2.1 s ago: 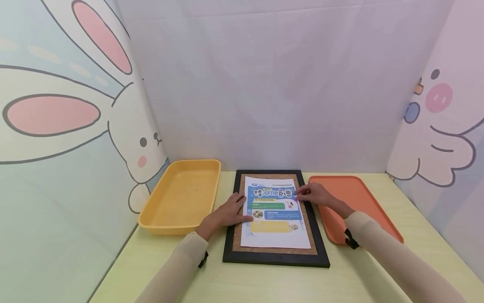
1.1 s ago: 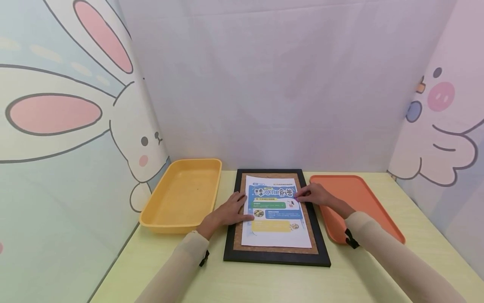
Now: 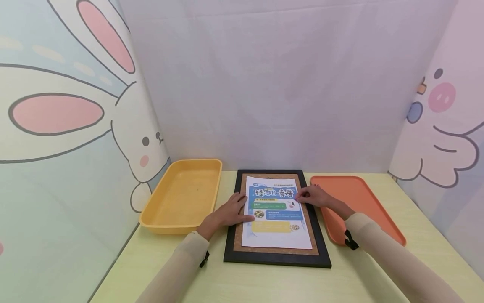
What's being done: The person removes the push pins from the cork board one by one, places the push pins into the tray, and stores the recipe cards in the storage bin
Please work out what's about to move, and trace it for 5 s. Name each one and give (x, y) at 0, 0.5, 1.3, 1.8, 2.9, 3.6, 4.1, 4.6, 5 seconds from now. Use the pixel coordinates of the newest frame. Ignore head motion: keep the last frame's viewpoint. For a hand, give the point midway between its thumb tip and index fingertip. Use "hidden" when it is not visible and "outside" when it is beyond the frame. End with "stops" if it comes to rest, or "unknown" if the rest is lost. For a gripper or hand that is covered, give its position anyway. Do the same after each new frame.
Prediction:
small push pin: (297, 198) (298, 197) (299, 197) (299, 197) (303, 194) (315, 193) (318, 196) stops
right hand: (298, 201) (299, 201) (301, 201) (302, 201) (307, 197) (317, 196) (321, 198) stops

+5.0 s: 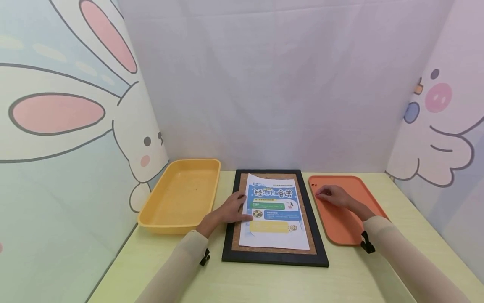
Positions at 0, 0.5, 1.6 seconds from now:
left hand: (250, 208) (250, 206) (245, 196)

